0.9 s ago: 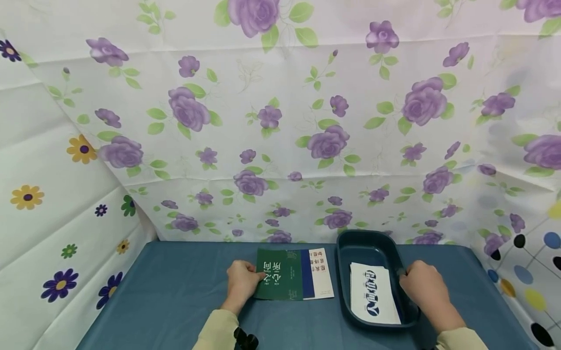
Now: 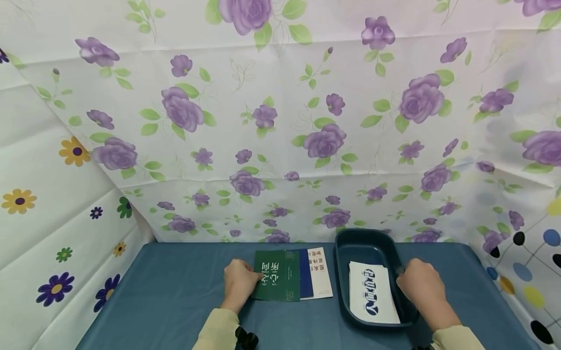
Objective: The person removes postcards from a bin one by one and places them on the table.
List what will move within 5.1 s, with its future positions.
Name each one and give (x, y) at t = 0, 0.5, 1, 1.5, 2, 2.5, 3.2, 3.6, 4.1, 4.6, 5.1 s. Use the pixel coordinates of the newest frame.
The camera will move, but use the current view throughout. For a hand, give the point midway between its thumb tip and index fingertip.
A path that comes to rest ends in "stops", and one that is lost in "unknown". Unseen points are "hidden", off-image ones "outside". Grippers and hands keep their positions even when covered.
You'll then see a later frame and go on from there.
left hand: (255, 273) (256, 274) (256, 271) (267, 261) (293, 247) (334, 253) (370, 290) (367, 294) (366, 294) (359, 285) (362, 282)

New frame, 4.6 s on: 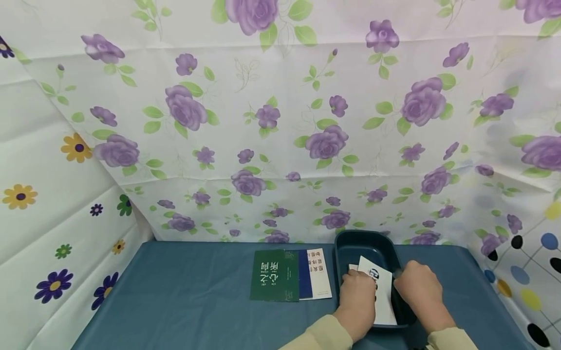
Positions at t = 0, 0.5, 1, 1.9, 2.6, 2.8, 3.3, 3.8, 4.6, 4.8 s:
white postcard with blue circles: (379, 288) (377, 291) (378, 291) (363, 269) (310, 241) (297, 238) (269, 245) (258, 264) (255, 272) (255, 273)
left hand: (359, 286) (362, 283) (359, 283) (341, 254) (292, 235) (280, 235) (252, 241) (243, 258) (240, 270) (240, 270)

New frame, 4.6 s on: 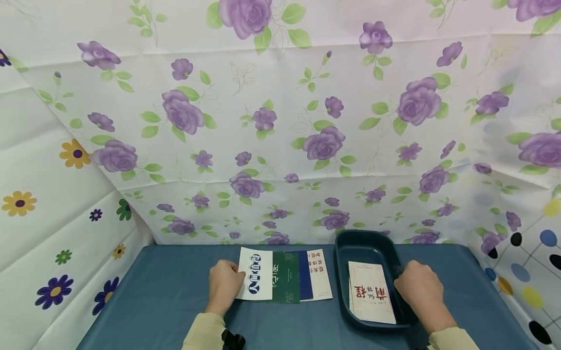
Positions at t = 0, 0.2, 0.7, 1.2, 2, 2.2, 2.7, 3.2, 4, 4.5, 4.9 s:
left hand: (240, 272) (240, 272) (240, 273) (238, 273) (238, 275) (239, 274) (249, 257) (292, 246) (359, 276) (362, 284) (366, 296)

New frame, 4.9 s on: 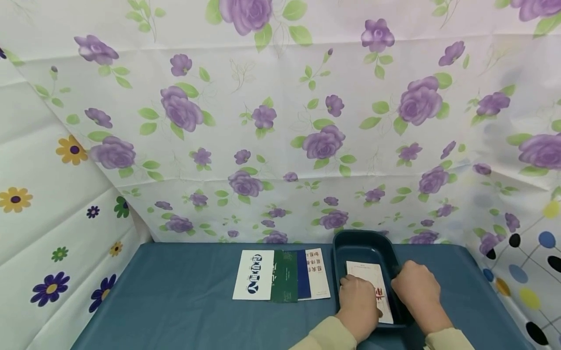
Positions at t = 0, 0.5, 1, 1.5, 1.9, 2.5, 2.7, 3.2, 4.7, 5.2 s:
cream postcard with red characters: (378, 290) (378, 290) (379, 290) (376, 291) (376, 290) (367, 277) (357, 268) (303, 249) (231, 268) (235, 271)
left hand: (364, 296) (358, 292) (358, 292) (355, 283) (359, 285) (353, 268) (343, 260) (292, 244) (221, 262) (226, 267)

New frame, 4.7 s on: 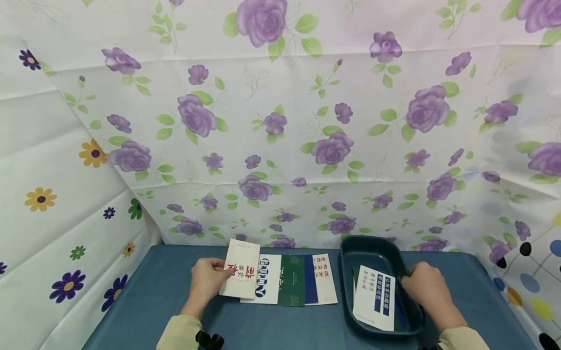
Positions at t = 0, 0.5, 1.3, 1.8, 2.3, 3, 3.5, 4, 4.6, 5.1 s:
cream postcard with red characters: (240, 269) (244, 273) (247, 277) stops
left hand: (230, 264) (234, 269) (235, 274) (236, 275) (235, 276) (240, 259) (281, 243) (326, 247) (370, 281) (372, 293)

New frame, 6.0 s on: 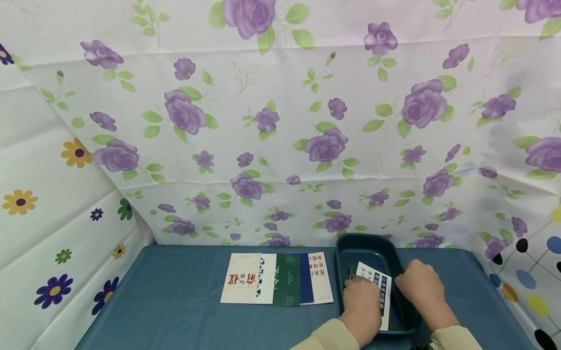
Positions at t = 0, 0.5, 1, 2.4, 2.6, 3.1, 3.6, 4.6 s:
white postcard with two navy stripes: (382, 292) (382, 292) (378, 292) (340, 268) (326, 262) (289, 252) (256, 249) (225, 268)
left hand: (362, 292) (361, 286) (365, 288) (329, 260) (314, 255) (278, 247) (245, 246) (214, 265)

